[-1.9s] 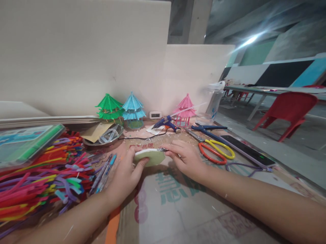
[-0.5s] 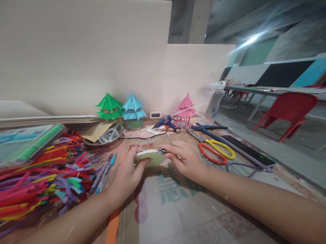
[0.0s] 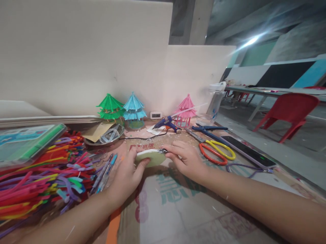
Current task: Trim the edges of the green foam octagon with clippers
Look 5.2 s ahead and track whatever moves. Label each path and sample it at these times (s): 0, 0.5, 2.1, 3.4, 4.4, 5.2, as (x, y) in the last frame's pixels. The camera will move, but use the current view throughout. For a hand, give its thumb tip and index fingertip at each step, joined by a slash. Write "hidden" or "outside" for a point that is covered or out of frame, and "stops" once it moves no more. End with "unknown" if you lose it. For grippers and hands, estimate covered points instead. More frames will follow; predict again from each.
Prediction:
left hand: (146, 158)/(145, 155) (147, 158)/(146, 155) (137, 160)/(143, 154) (144, 155)/(144, 151) stops

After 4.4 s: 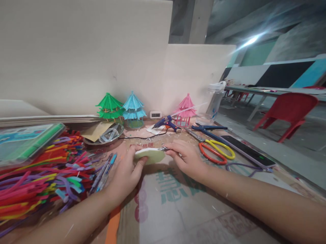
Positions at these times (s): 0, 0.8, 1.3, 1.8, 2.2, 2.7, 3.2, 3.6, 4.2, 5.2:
small metal clippers: (166, 149) (166, 148) (169, 143) (166, 147) (165, 149) (164, 152) (164, 153) (163, 155) (165, 152) (166, 149)
left hand: (144, 156)/(144, 152) (144, 155)/(144, 152) (144, 154)/(142, 150) (143, 155)/(144, 150) (142, 155)/(143, 153) (141, 156)/(144, 153) (144, 158)/(148, 156) (145, 160)/(150, 158) (147, 158)/(149, 159) (142, 154)/(145, 149)
right hand: (166, 151)/(161, 150) (165, 151)/(161, 147) (168, 145)/(164, 143) (167, 149)/(162, 145) (165, 152)/(161, 149) (165, 153)/(161, 153) (166, 155)/(160, 152) (165, 158)/(159, 154) (165, 154)/(160, 154) (168, 150)/(162, 147)

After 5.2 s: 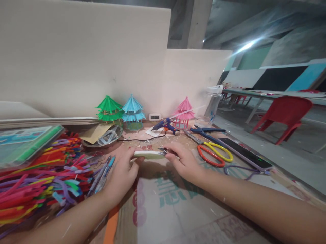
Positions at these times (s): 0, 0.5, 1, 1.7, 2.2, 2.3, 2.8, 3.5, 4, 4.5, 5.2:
light green foam octagon: (149, 155) (149, 155) (149, 155) (149, 156) (150, 155) (150, 155) (150, 157) (148, 160) (149, 161) (150, 162) (149, 157)

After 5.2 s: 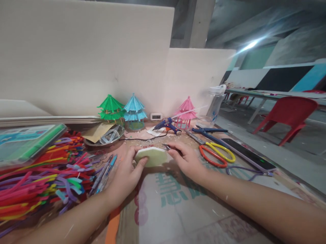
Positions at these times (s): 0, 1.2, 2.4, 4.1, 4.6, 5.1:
small metal clippers: (168, 147) (165, 154) (164, 156) hidden (199, 155) (177, 150)
right hand: (168, 150)/(163, 147) (166, 156)/(161, 154) (165, 157)/(161, 156) unknown

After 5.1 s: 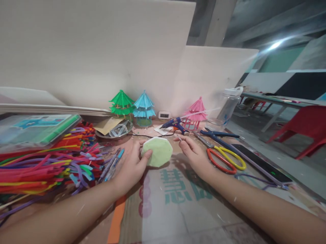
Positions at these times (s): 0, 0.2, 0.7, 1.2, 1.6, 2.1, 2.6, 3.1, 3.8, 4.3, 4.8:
small metal clippers: (185, 149) (180, 148) (177, 148) (174, 148) (173, 151) (173, 152) (172, 151) (172, 154) (172, 150) (171, 154) (171, 151)
left hand: (151, 151)/(151, 144) (153, 152)/(150, 145) (154, 153)/(152, 150) (151, 153)/(149, 150) (151, 153)/(150, 152) (152, 154)/(150, 152) (151, 154)/(150, 151) (153, 154)/(152, 154) stops

